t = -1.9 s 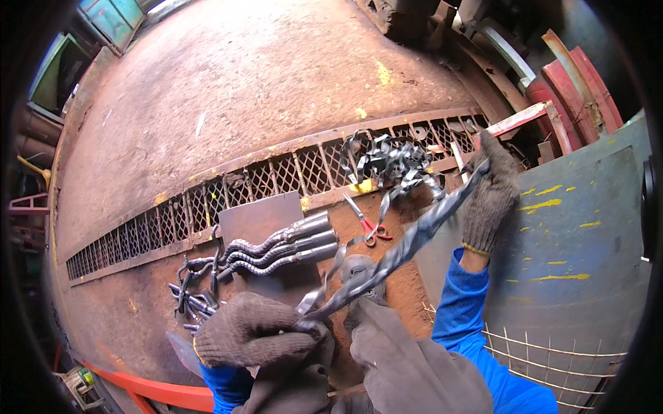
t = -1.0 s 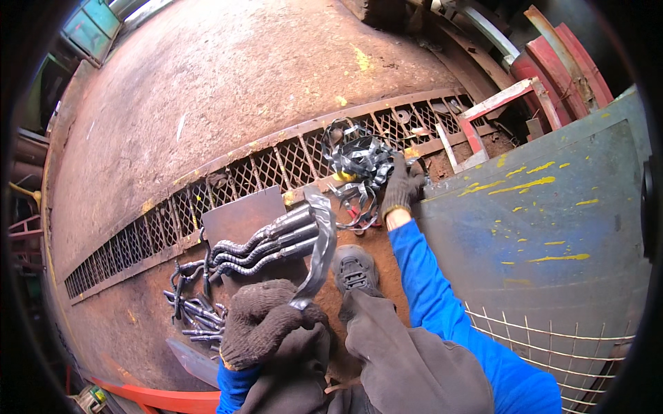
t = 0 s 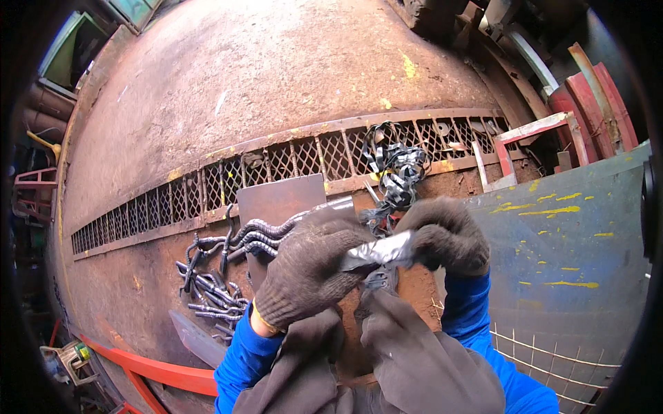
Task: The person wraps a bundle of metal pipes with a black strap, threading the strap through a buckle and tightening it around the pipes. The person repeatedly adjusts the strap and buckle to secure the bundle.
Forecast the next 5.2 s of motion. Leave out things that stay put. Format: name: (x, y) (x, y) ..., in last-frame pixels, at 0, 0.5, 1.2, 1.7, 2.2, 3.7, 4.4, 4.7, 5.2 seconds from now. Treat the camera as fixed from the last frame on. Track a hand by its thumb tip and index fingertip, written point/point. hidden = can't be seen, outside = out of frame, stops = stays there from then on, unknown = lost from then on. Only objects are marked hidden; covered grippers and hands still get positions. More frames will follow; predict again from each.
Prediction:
tangled black plastic strap: (399, 174) (378, 184) (381, 180) (380, 180) (378, 178) (433, 149) (406, 162) stops
left hand: (366, 277)/(373, 231) (261, 217)/(284, 221) (297, 223)/(315, 206) (301, 227)/(317, 208) (284, 226)/(308, 213) (293, 257)/(308, 254) (337, 259)/(341, 240) (336, 267)/(326, 240) (330, 270)/(320, 232)
right hand: (416, 239)/(400, 233) (416, 191)/(404, 166) (342, 275)/(339, 250) (333, 280)/(330, 267) (332, 320)/(319, 295) (422, 172)/(442, 153) (348, 277)/(343, 260) (348, 272)/(344, 259) (343, 272)/(343, 258)

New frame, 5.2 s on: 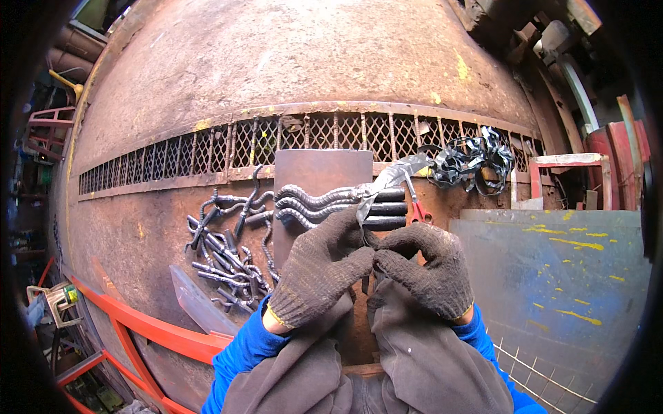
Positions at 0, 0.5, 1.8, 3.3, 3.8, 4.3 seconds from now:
left hand: (371, 254)/(365, 212) (373, 252)/(368, 219) (385, 262)/(381, 221) (389, 262)/(390, 225) (392, 256)/(387, 235) (379, 253)/(378, 236)
right hand: (384, 258)/(385, 244) (392, 248)/(393, 227) (397, 253)/(396, 228) (403, 243)/(397, 234) (398, 254)/(396, 236) (391, 271)/(390, 251)

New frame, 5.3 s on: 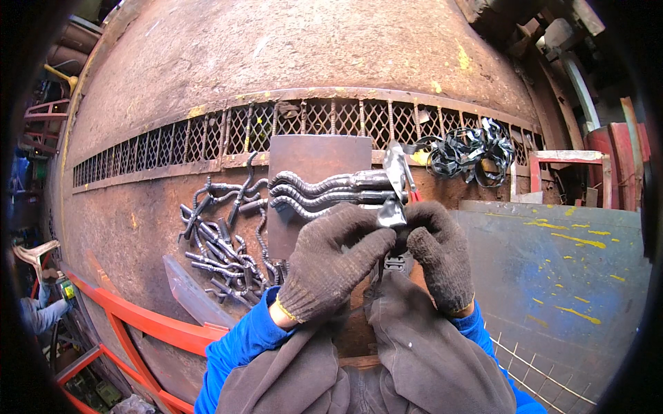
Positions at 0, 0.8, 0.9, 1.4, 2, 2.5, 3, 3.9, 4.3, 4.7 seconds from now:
tangled black plastic strap: (465, 152) (473, 156) (471, 157) (489, 141) (477, 155) stops
left hand: (386, 242)/(383, 233) (406, 301)/(404, 288) (406, 313)/(404, 300) (394, 301)/(387, 293) (411, 250)/(413, 236) (414, 255)/(416, 237) (416, 253)/(418, 248) (421, 275)/(410, 266) (418, 276)/(409, 271) (417, 270)/(408, 264)
right hand: (399, 234)/(395, 224) (451, 190)/(435, 197) (468, 179)/(449, 185) (488, 139)/(465, 149) (419, 256)/(413, 246) (426, 257)/(421, 245) (422, 265)/(408, 248) (423, 245)/(415, 244) (424, 246)/(419, 244) (429, 240)/(424, 238)

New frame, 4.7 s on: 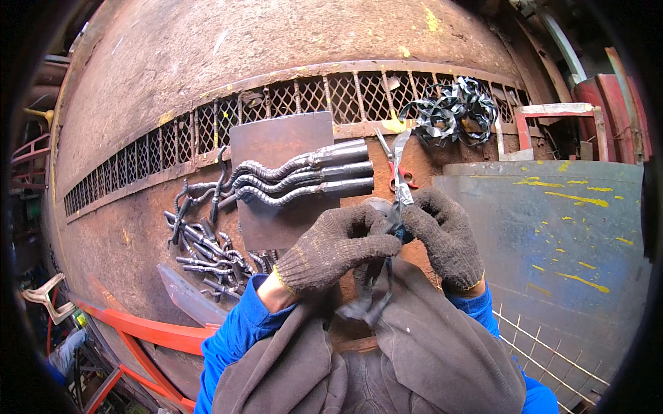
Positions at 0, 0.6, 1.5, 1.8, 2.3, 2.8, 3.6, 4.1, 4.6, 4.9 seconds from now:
left hand: (394, 246)/(386, 241) (385, 226)/(385, 216) (382, 217)/(383, 213) (383, 219)/(389, 216) (369, 216)/(380, 211) (365, 207)/(375, 213) (381, 241)/(378, 218) (372, 238)/(380, 208) (339, 246)/(335, 203) (334, 243)/(339, 217)
right hand: (404, 213)/(400, 210) (397, 221)/(393, 209) (394, 215)/(391, 210) (396, 216)/(384, 211) (395, 219)/(385, 203) (399, 210)/(386, 208) (397, 212)/(393, 202) (408, 205)/(393, 207) (429, 202)/(418, 208) (433, 211)/(431, 223)

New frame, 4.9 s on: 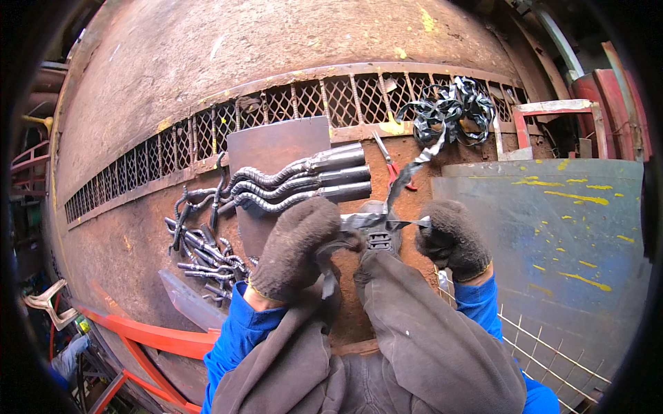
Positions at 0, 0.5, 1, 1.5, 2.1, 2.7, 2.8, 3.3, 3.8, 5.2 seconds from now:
tangled black plastic strap: (446, 114) (451, 113) (448, 114) (443, 117) (439, 121) (435, 128) (436, 134) (447, 127) (443, 127) (447, 133)
left hand: (333, 248)/(337, 222) (317, 237)/(315, 246) (286, 253)/(285, 255) (261, 266)/(260, 265) (257, 274)/(256, 271) (252, 279)/(246, 268) (259, 275)/(252, 252) (415, 229)/(407, 222) (403, 217)/(402, 214) (393, 233)/(385, 244)
right hand: (432, 213)/(430, 225) (438, 209)/(433, 223) (473, 200)/(465, 202) (499, 192)/(486, 199) (515, 190)/(497, 197) (516, 197)/(498, 201) (508, 220)/(487, 220) (468, 317)/(460, 299) (444, 229)/(439, 217) (418, 230)/(406, 222)

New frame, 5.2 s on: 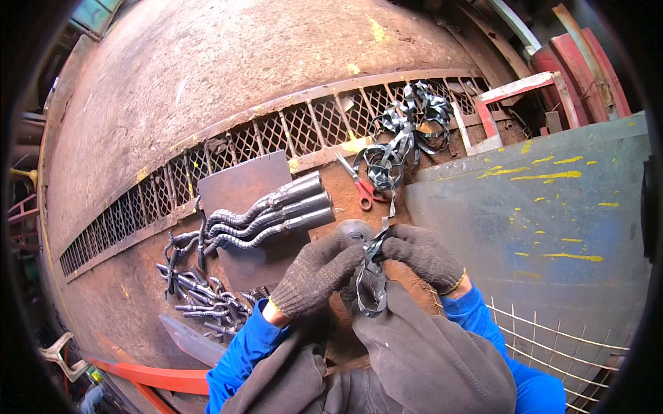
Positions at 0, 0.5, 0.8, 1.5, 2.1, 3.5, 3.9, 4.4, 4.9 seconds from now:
tangled black plastic strap: (402, 143) (399, 142) (399, 143) (396, 144) (399, 144) (395, 148) (392, 150) stops
left hand: (362, 251)/(359, 261) (350, 245)/(351, 253) (353, 249)/(358, 240) (366, 251)/(366, 247) (356, 245)/(362, 239) (357, 254)/(358, 234) (364, 249)/(369, 240) (363, 241)/(363, 238) (351, 244)/(352, 244)
right hand: (389, 242)/(379, 236) (389, 242)/(382, 238) (391, 239)/(385, 242) (389, 244)/(383, 251) (405, 235)/(400, 242) (393, 239)/(384, 245) (383, 248)/(379, 243) (393, 230)/(386, 234) (401, 218)/(393, 217)

